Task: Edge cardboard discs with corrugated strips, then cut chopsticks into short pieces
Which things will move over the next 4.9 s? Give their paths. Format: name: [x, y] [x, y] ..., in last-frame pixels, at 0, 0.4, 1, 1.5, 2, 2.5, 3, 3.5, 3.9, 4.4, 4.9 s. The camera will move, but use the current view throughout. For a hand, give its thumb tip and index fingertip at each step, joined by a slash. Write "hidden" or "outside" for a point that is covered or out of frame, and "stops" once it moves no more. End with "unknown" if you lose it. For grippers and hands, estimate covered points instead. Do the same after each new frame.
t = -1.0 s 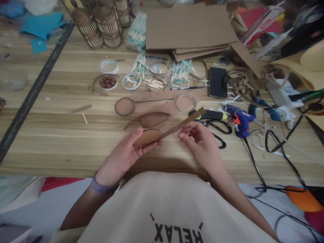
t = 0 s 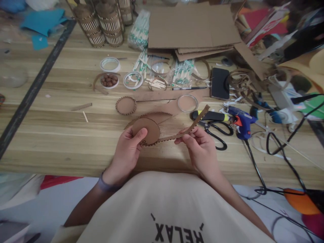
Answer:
round cardboard disc: [146, 131] [148, 134] [152, 139] [155, 143] [156, 145] [157, 147] [163, 138] [167, 148] [168, 154] [168, 160] [167, 160]
corrugated edging strip: [173, 138] [173, 139] [171, 142] [171, 145] [172, 146] [172, 148] [177, 145] [182, 151] [168, 145] [165, 150] [164, 150]
left hand: [148, 128]/[147, 124] [152, 131]/[150, 129] [156, 138]/[154, 135] [160, 141]/[158, 137] [162, 143]/[160, 140] [165, 146]/[163, 142] [165, 135]/[162, 131] [167, 144]/[161, 148] [168, 150]/[158, 158] [170, 155]/[166, 159] [172, 153]/[163, 162]
right hand: [182, 134]/[186, 136] [181, 133]/[185, 136] [176, 134]/[179, 136] [173, 137]/[177, 138] [171, 140]/[174, 139] [171, 145]/[172, 144] [175, 142]/[177, 141] [180, 139]/[183, 137] [177, 147]/[171, 144] [179, 152]/[169, 152] [173, 150]/[169, 154]

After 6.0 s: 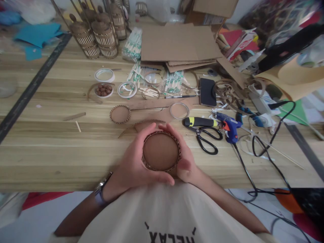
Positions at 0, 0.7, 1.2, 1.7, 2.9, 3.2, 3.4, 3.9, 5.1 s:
round cardboard disc: [161, 151] [163, 145] [166, 144] [160, 136] [157, 143] [155, 142] [159, 146] [162, 146] [146, 111]
corrugated edging strip: [179, 154] [178, 149] [181, 147] [173, 133] [167, 136] [166, 134] [170, 138] [173, 139] [155, 112]
left hand: [174, 183]/[153, 124] [178, 174]/[156, 123] [182, 173]/[162, 122] [174, 160]/[152, 119] [154, 136]/[152, 138] [155, 137]/[152, 137] [159, 142]/[155, 141] [160, 143]/[156, 146] [149, 118]/[147, 101]

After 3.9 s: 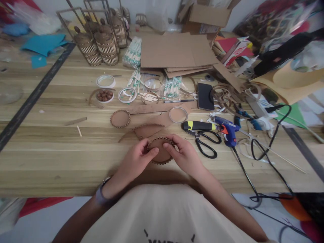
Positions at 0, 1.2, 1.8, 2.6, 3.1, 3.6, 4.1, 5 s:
round cardboard disc: [161, 151] [145, 116] [122, 118] [111, 115] stops
corrugated edging strip: [172, 143] [154, 116] [130, 118] [121, 116] stops
long cardboard offcut: [161, 109] [161, 109] [161, 109] [161, 109] [161, 109] [161, 109] [162, 110] [149, 122]
thin tape ring: [178, 115] [178, 115] [178, 115] [178, 115] [178, 115] [178, 115] [178, 115] [193, 104]
black scissors: [204, 140] [204, 140] [204, 140] [204, 140] [204, 140] [213, 140] [217, 149] [224, 146]
left hand: [159, 147]/[155, 150] [148, 122]/[147, 106] [127, 123]/[123, 115] [138, 129]/[138, 126] [153, 134]/[152, 124] [149, 129]/[149, 122] [149, 121]/[151, 109] [144, 130]/[144, 126]
right hand: [163, 144]/[159, 142] [172, 134]/[169, 138] [166, 138]/[165, 143] [196, 134]/[194, 131] [195, 136]/[196, 122] [203, 143]/[207, 128] [218, 151]/[207, 139] [191, 115]/[191, 117]

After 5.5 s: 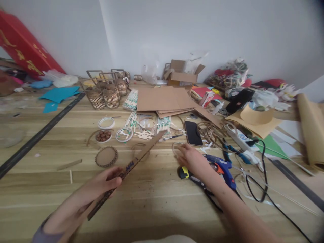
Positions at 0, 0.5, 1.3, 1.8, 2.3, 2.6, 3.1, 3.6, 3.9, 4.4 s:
long cardboard offcut: [129, 169] [158, 147] [171, 103] [165, 103] [158, 103] stops
curled corrugated strip: [142, 153] [142, 152] [142, 151] [148, 155] [143, 160] [137, 168] stops
long arched corrugated strip: hidden hidden hidden [152, 166] [144, 176] [128, 186] stops
bunch of wrapped chopsticks: [132, 122] [132, 122] [132, 122] [132, 122] [132, 122] [132, 122] [132, 122] [138, 121] [138, 124] [146, 158]
left hand: [127, 175]/[129, 171] [151, 159]/[148, 159] [145, 164]/[145, 161] [146, 166]/[149, 169] [139, 171]/[144, 174] [138, 169]/[137, 161] [116, 137]/[118, 138] [137, 124]/[135, 121] [135, 123]/[133, 123] [155, 161]/[154, 165]
right hand: [179, 155]/[177, 151] [151, 160]/[153, 166] [165, 104]/[164, 106] unknown

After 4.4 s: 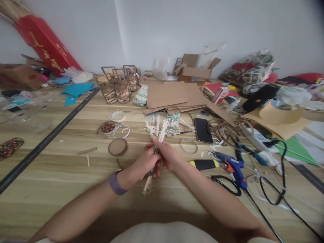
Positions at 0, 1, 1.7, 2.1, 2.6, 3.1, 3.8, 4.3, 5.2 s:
curled corrugated strip: [147, 157] [147, 157] [147, 157] [147, 157] [147, 157] [147, 157] hidden hidden [116, 162]
long arched corrugated strip: [120, 165] [120, 165] [120, 165] [120, 165] [120, 165] [120, 165] [138, 177] [142, 186] [105, 168]
bunch of wrapped chopsticks: [155, 150] [192, 137] [187, 133] [185, 134] [186, 135] [185, 134] [173, 133] [166, 136] [166, 138]
pile of short chopstick pieces: [151, 130] [152, 132] [153, 133] [153, 135] [153, 134] [153, 136] [147, 148] stops
left hand: [163, 154]/[162, 157] [157, 135]/[155, 126] [159, 138]/[156, 127] [161, 139]/[158, 128] [160, 138]/[156, 129] [152, 137]/[154, 135] [147, 176]/[146, 156] [148, 187]/[151, 171] [133, 176]/[135, 171]
right hand: [152, 138]/[150, 147] [181, 139]/[181, 141] [178, 135]/[178, 137] [176, 135]/[176, 138] [177, 136]/[178, 139] [175, 136]/[176, 138] [167, 133]/[168, 133] [165, 138]/[166, 134] [186, 153]/[185, 153]

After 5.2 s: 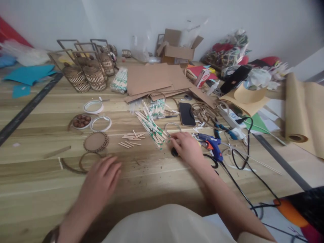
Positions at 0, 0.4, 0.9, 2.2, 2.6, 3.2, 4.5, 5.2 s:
green-printed chopstick wrapper: hidden [158, 136] [137, 160] [233, 110] [238, 126] [247, 140] hidden hidden
wooden chopstick: hidden hidden [135, 158] [121, 166] [125, 175] [126, 179] [156, 151] [173, 134]
wooden chopstick: hidden hidden [136, 159] [122, 167] [126, 176] [127, 182] [158, 161] [159, 161]
short chopstick piece: hidden hidden hidden hidden hidden hidden [133, 138] [152, 151]
left hand: [118, 171]/[121, 165] [145, 163]/[147, 159] [128, 142]/[131, 148] [96, 151]/[100, 148] [100, 156]/[105, 152] [104, 158]/[108, 155] [131, 138]/[132, 141] [155, 153]/[154, 158]
right hand: [172, 139]/[171, 138] [164, 139]/[167, 144] [155, 175]/[160, 185] [230, 123]/[224, 128] [239, 143]/[236, 145] [252, 154]/[247, 154] [166, 165]/[170, 173] [156, 150]/[158, 152]

